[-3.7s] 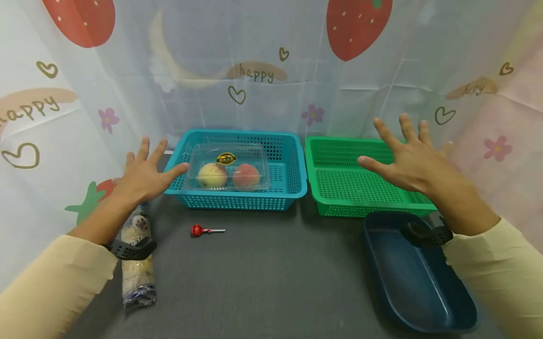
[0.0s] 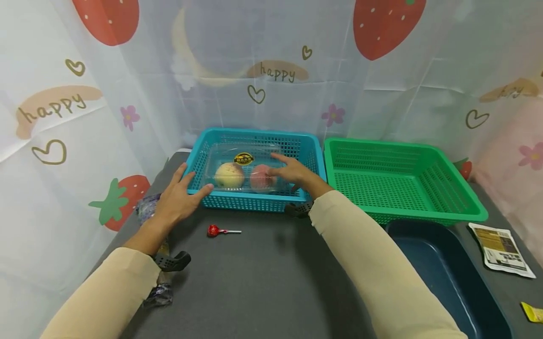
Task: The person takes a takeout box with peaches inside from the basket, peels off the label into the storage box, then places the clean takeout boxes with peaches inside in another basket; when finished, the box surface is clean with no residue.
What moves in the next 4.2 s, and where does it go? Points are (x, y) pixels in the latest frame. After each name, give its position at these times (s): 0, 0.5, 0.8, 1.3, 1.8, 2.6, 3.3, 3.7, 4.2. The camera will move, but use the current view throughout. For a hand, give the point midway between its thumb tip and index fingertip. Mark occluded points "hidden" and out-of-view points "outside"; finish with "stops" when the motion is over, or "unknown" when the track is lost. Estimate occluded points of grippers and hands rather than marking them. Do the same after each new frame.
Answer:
clear plastic takeout box with two peaches: (244, 168) (245, 166) (250, 165) (261, 157) (277, 159) (302, 226) (311, 255) stops
black and yellow label sticker: (243, 158) (244, 157) (248, 155) (261, 142) (278, 144) (306, 210) (313, 242) stops
right hand: (266, 163) (268, 158) (275, 154) (293, 147) (317, 153) (350, 218) (353, 247) stops

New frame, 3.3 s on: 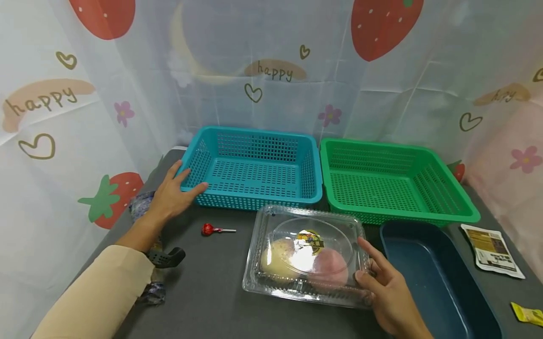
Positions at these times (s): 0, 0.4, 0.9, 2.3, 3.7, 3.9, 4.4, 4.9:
left hand: (199, 175) (198, 175) (205, 186) (269, 227) (272, 233) stops
right hand: (349, 247) (345, 249) (345, 247) (346, 248) (304, 221) (296, 224) (298, 232) (304, 224)

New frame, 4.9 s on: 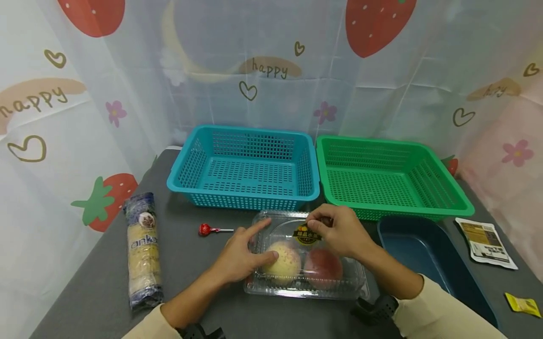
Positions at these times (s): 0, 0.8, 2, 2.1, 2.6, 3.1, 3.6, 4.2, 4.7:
black and yellow label sticker: (306, 234) (378, 227) (407, 268) stops
right hand: (303, 222) (365, 211) (390, 250) (390, 251) (390, 250) (402, 224) (422, 188) (425, 193) (430, 195)

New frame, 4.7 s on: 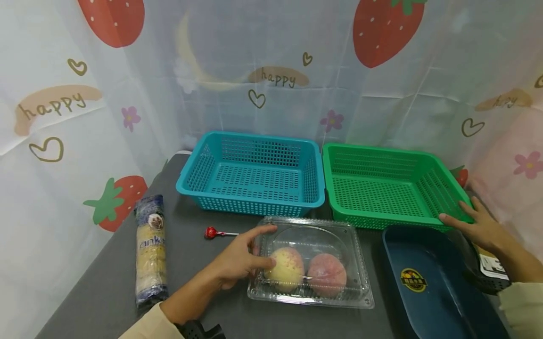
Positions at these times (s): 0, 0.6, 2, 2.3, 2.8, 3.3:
clear plastic takeout box with two peaches: (310, 263) (311, 259) (384, 180) (389, 181) (387, 190) (405, 193)
left hand: (273, 240) (274, 235) (343, 155) (351, 157) (357, 172) (358, 175)

